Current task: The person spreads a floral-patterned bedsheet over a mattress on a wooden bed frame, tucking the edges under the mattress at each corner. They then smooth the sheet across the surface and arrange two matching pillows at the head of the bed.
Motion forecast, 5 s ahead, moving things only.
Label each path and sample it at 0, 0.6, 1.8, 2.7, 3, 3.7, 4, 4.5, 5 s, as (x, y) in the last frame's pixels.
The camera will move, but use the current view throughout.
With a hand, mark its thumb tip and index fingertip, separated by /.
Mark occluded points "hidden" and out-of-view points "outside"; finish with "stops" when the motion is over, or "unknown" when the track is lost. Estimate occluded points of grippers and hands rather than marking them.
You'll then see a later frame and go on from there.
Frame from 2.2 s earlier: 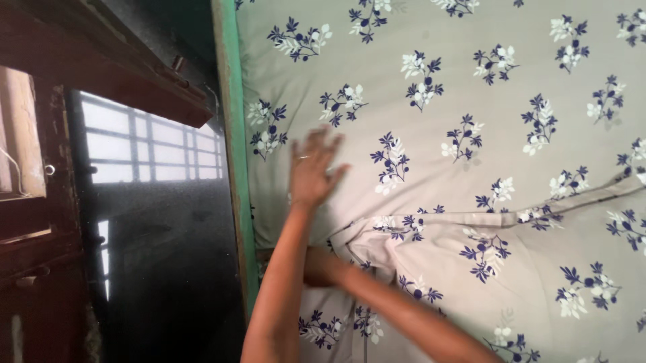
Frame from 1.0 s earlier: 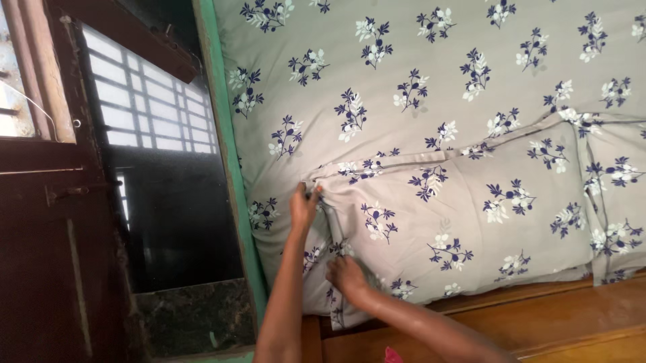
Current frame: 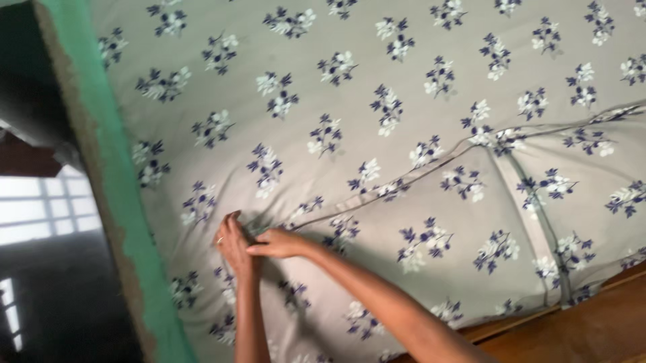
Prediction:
grey floral bedsheet: (363, 96) (363, 96) (357, 120) (383, 99) (396, 91) (436, 78) (441, 77) (446, 76) (446, 63)
grey floral pillow: (409, 260) (405, 231) stops
left hand: (243, 226)/(234, 214) (328, 151)/(320, 142) (258, 100)/(234, 92) (432, 125)/(420, 104) (435, 123)/(423, 101) (485, 80)/(465, 70) (484, 80)/(465, 70) (486, 80)/(468, 70) (494, 76)/(475, 66)
right hand: (285, 213)/(280, 194) (424, 105)/(434, 85) (463, 29)/(470, 12) (491, 111)/(507, 88) (490, 108)/(506, 86) (494, 108)/(508, 86) (509, 103)/(502, 83) (599, 47)/(614, 29) (599, 46)/(614, 27)

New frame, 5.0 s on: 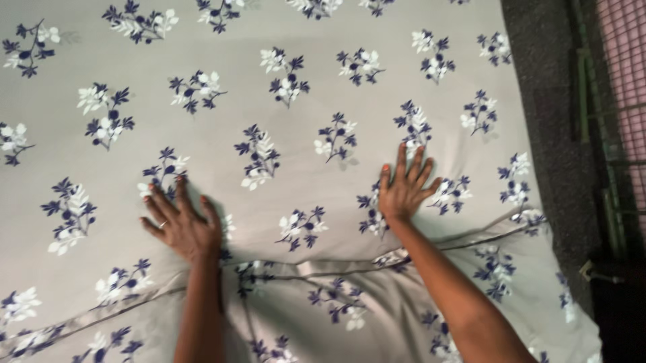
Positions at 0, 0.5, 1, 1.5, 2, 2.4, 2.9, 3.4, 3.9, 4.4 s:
grey floral bedsheet: (262, 136) (306, 135) (324, 137) (329, 143) (348, 136) (386, 138) (385, 144) (392, 144) (425, 137) (415, 117)
left hand: (201, 196)/(177, 176) (345, 165)/(324, 145) (345, 164)/(324, 143) (347, 167)/(328, 146) (376, 165)/(356, 152) (436, 165)/(417, 148) (435, 167)/(416, 150) (437, 166)/(417, 151) (440, 163)/(421, 148) (438, 160)/(419, 143)
right hand: (385, 165)/(404, 144) (392, 165)/(411, 143) (437, 147)/(445, 122) (492, 143)/(508, 123) (492, 146)/(510, 124) (463, 161)/(463, 133) (489, 101)/(488, 76) (486, 98)/(486, 73) (463, 167)/(446, 143) (472, 57)/(463, 31)

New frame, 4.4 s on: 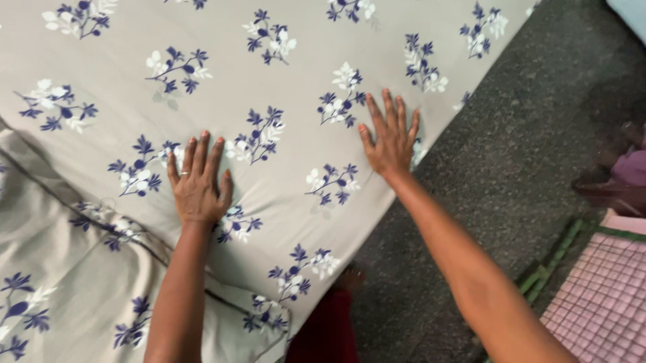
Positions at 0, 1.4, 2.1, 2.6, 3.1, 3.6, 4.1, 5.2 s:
grey floral bedsheet: (242, 116) (357, 16) outside outside outside outside outside (440, 25)
left hand: (226, 174)/(219, 140) (352, 75)/(330, 54) (373, 39)/(347, 23) outside outside outside outside outside
right hand: (360, 128)/(369, 97) outside outside outside outside outside outside outside

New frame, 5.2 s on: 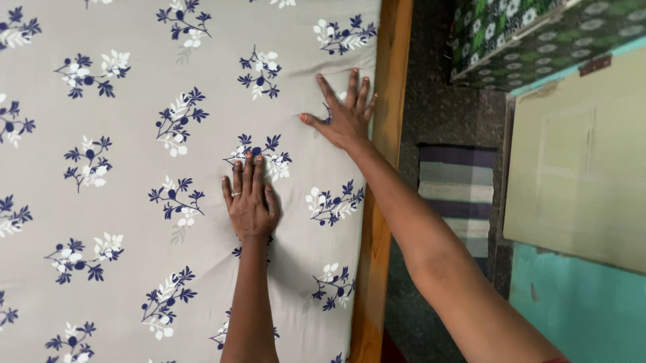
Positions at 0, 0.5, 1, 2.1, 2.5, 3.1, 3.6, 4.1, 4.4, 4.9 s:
grey floral bedsheet: (187, 182) (201, 73) (207, 34) (266, 131) (253, 72) (249, 24) outside (225, 2) outside outside
left hand: (266, 187)/(259, 156) (286, 141)/(279, 109) (286, 144)/(276, 113) (353, 101)/(335, 79) (337, 39)/(315, 18) outside outside outside outside outside
right hand: (301, 121)/(320, 77) (326, 37)/outside outside (354, 73)/(364, 41) (356, 3)/outside outside outside outside outside outside

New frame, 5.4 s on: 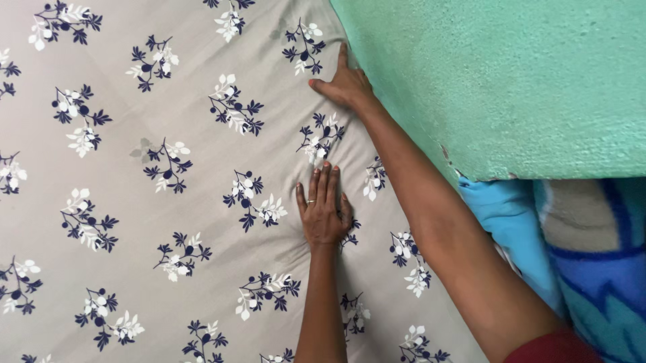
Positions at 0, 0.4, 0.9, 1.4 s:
right hand: (311, 86)/(347, 44) (343, 126)/(378, 104) (355, 142)/(386, 121) (360, 153)/(387, 123)

